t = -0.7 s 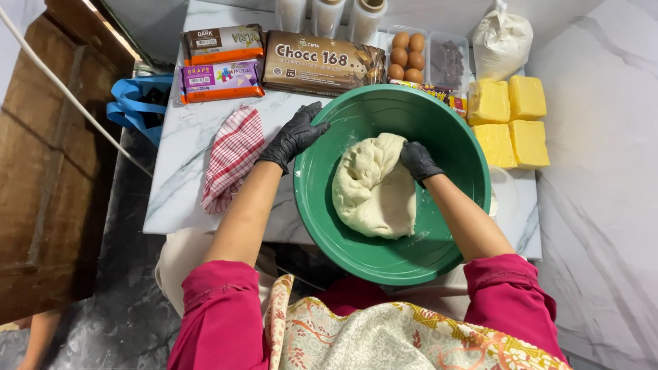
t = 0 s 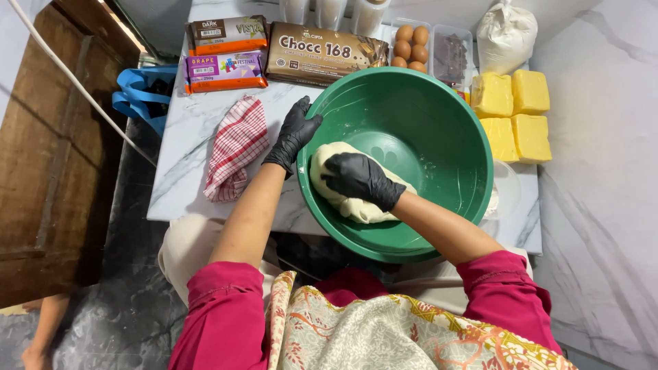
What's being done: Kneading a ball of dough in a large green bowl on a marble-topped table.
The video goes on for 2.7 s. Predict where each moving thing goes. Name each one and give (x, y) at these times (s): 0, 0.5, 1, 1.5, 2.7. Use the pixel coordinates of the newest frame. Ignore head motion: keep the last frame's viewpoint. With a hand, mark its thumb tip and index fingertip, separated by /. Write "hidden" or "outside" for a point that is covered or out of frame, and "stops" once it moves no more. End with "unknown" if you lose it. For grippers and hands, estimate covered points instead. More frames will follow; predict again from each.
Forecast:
ball of pale dough: (358, 185) (363, 190) (364, 189) (353, 187) (375, 195)
left hand: (321, 118)/(310, 102) (290, 120)/(287, 108) (339, 110)/(327, 74) (313, 129)/(309, 103) (309, 142)/(301, 112)
right hand: (325, 182)/(328, 171) (355, 201)/(357, 192) (358, 192)/(367, 190) (315, 139)/(322, 137) (391, 201)/(405, 193)

